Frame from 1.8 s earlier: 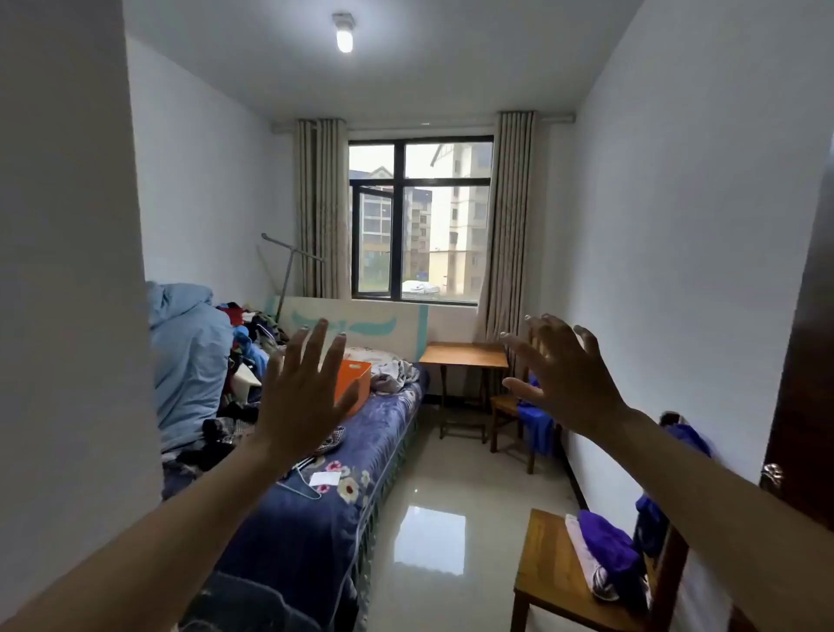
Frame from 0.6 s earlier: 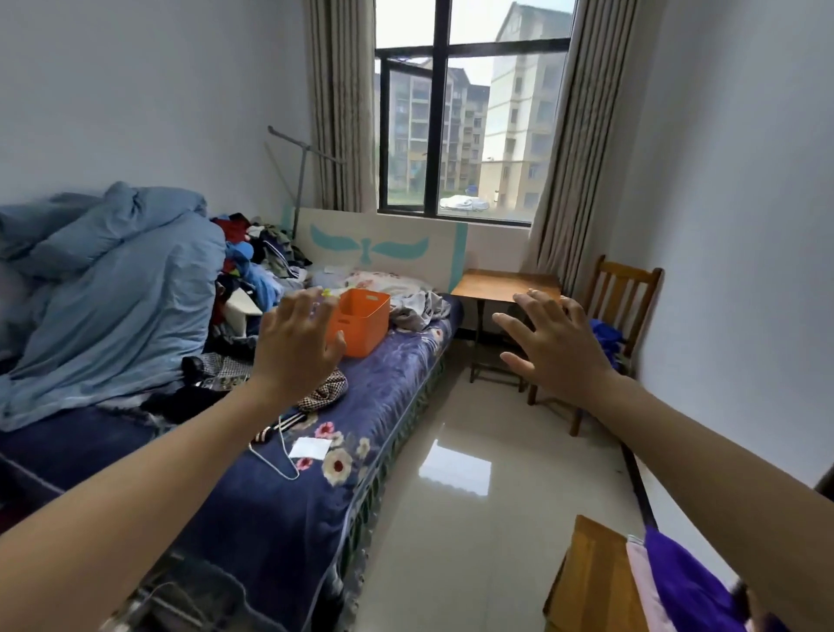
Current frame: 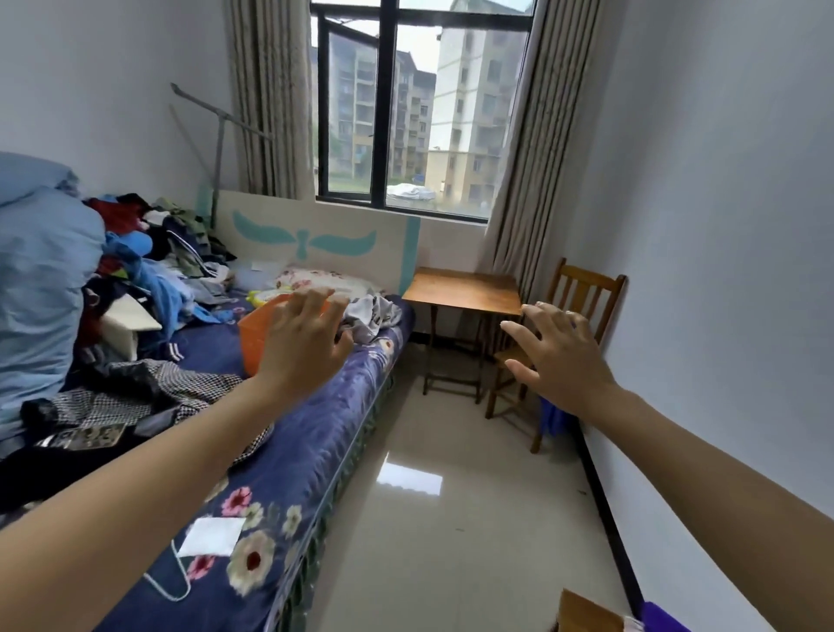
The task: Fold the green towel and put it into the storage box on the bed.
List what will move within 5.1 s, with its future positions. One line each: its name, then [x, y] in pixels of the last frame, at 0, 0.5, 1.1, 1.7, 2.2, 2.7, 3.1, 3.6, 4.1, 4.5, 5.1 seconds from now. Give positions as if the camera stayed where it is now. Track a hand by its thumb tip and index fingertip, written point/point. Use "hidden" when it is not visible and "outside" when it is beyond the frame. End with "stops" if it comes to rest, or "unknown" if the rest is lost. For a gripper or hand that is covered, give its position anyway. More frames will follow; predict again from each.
green towel: hidden hidden [538, 354] [538, 354] [538, 354] [538, 354] [538, 354] [538, 354] [538, 354] [539, 352] [545, 325]
left hand: [341, 337]/[336, 310] [365, 293]/[362, 275] [408, 261]/[403, 257] [459, 263]/[457, 253] [483, 268]/[481, 261] [534, 287]/[533, 283] [545, 308]/[541, 306] [530, 316]/[526, 318] [524, 334]/[523, 337] [522, 355]/[518, 356] [541, 324]/[543, 326]
right hand: [516, 369]/[515, 329] [479, 306]/[477, 283] [487, 277]/[488, 263] [527, 277]/[529, 266] [553, 281]/[556, 273] [590, 299]/[594, 295] [591, 314]/[593, 312] [564, 321]/[564, 321] [542, 336]/[541, 337] [537, 353]/[535, 352] [548, 316]/[546, 318]

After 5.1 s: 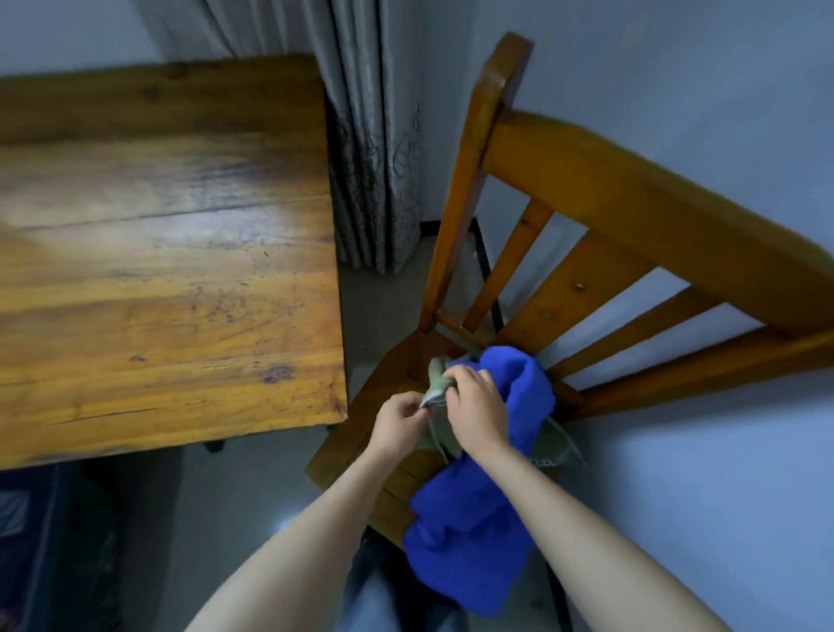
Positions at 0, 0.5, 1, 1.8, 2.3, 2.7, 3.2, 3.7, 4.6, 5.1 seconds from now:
green towel: [443, 410] [479, 430] [495, 393] [626, 419] [590, 557] outside [751, 627] [664, 395] outside [533, 630]
left hand: [426, 408]/[436, 409] [459, 355]/[467, 363] [551, 150]/[562, 162] [387, 170]/[403, 143] unknown
right hand: [450, 380]/[444, 374] [518, 323]/[504, 321] [731, 56]/[687, 51] unknown

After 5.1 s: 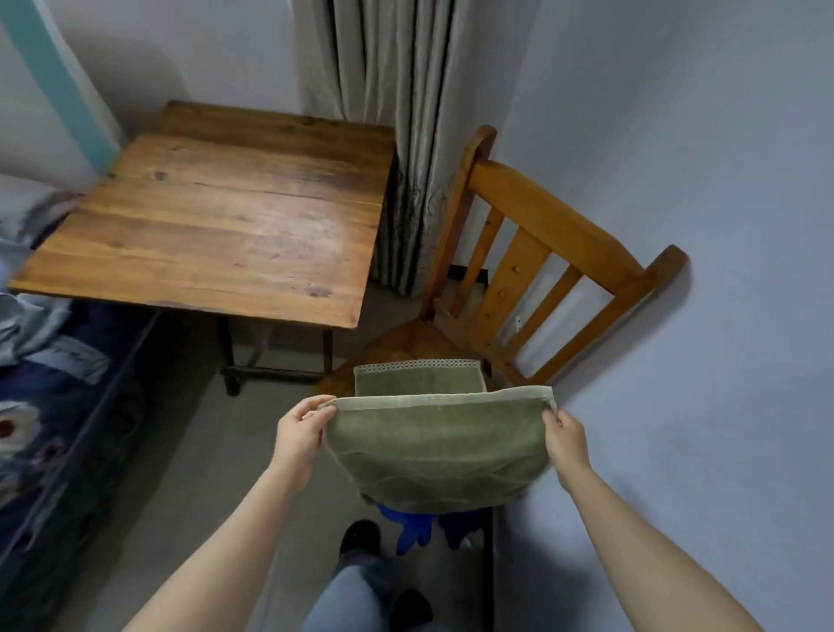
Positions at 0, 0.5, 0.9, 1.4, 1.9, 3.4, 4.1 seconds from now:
green towel: [437, 440] [420, 418] [423, 421] [422, 426] [421, 424] [421, 436] [424, 438]
left hand: [334, 409]/[338, 401] [338, 381]/[338, 375] [348, 363]/[345, 363] [356, 360]/[353, 363] [395, 418]/[384, 396] [371, 513]/[362, 505] [344, 518]/[342, 514]
right hand: [546, 408]/[533, 418] [513, 395]/[509, 412] [494, 375]/[488, 387] [485, 367]/[479, 382] [456, 410]/[465, 391] [486, 500]/[504, 492] [509, 505]/[509, 506]

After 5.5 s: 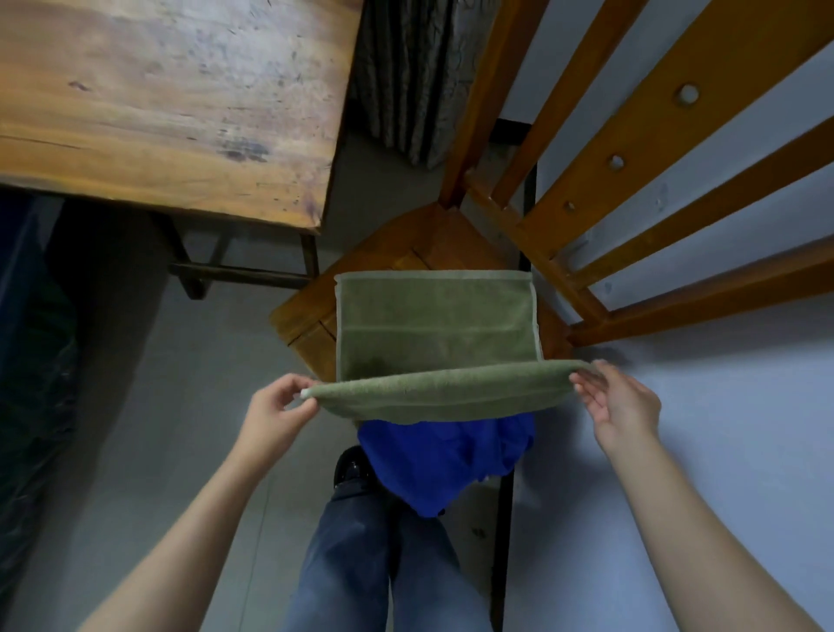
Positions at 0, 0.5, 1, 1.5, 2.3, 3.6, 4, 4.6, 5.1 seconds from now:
green towel: [439, 358] [439, 325] [442, 325] [435, 326] [429, 323] [399, 339] [366, 337] [361, 347] [355, 341]
left hand: [320, 399]/[324, 395] [331, 278]/[334, 276] [374, 314]/[352, 278] [386, 361]/[360, 323] [356, 371]/[349, 349] [342, 398]/[337, 373] [304, 364]/[334, 368] [329, 363]/[333, 371] [320, 363]/[325, 359]
right hand: [593, 362]/[590, 365] [542, 293]/[550, 288] [504, 316]/[530, 285] [474, 346]/[492, 316] [500, 330]/[510, 333] [465, 323]/[473, 323] [335, 391]/[337, 369] [384, 434]/[392, 374] [420, 386]/[416, 347]

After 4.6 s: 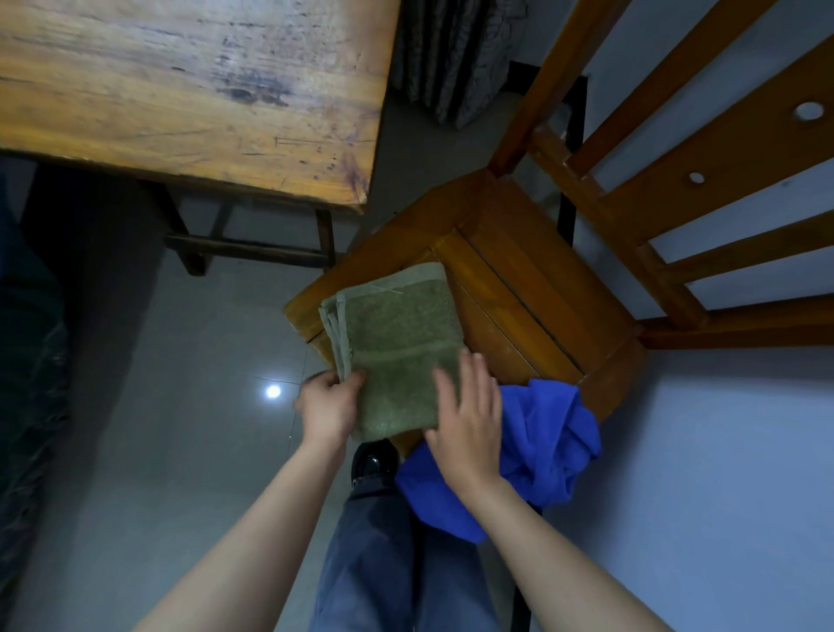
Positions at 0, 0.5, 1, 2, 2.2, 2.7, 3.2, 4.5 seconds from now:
green towel: [396, 349] [390, 342] [389, 355] [388, 338] [402, 331] [480, 407] [701, 573] hidden
left hand: [359, 369]/[364, 379] [349, 369]/[353, 362] [358, 401]/[357, 393] [432, 436]/[387, 377] [414, 428]/[380, 378] [381, 485]/[397, 410] unknown
right hand: [424, 453]/[434, 382] [468, 397]/[463, 349] [476, 382]/[465, 323] [430, 335]/[446, 290] [426, 337]/[441, 295] [536, 417]/[538, 351] unknown

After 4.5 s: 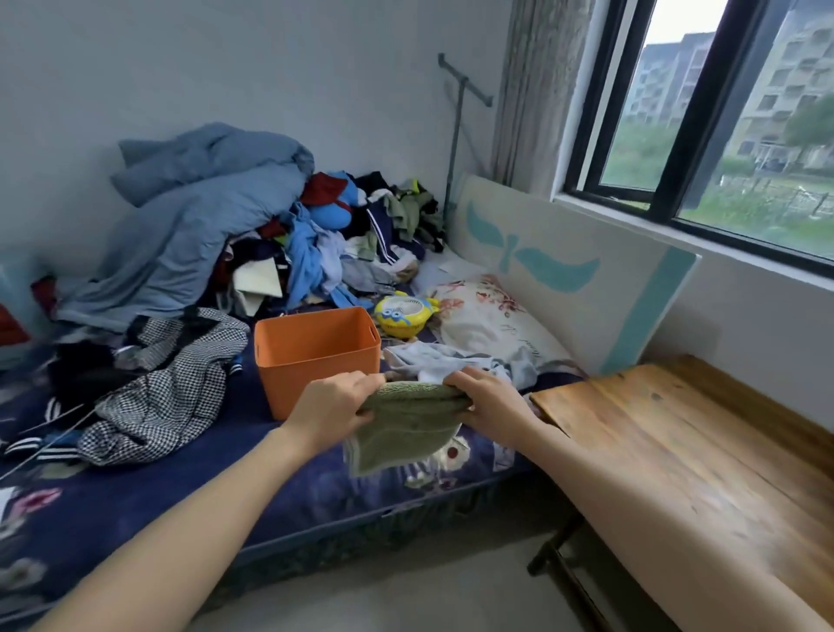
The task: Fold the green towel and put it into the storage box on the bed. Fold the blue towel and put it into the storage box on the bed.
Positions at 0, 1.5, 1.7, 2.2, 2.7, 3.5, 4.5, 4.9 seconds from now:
green towel: [407, 421] [297, 297] [293, 286] [307, 299] [293, 373] [297, 392] [291, 340] [291, 340]
left hand: [368, 412]/[379, 381] [285, 309]/[289, 300] [283, 295]/[286, 292] [297, 303]/[298, 302] [279, 387]/[284, 385] [301, 403]/[290, 395] [299, 335]/[299, 320] [338, 302]/[340, 286]
right hand: [460, 408]/[445, 383] [327, 299]/[320, 292] [325, 294]/[319, 287] [330, 312]/[330, 304] [321, 381]/[311, 381] [310, 398]/[303, 395] [337, 334]/[329, 318] [383, 306]/[381, 289]

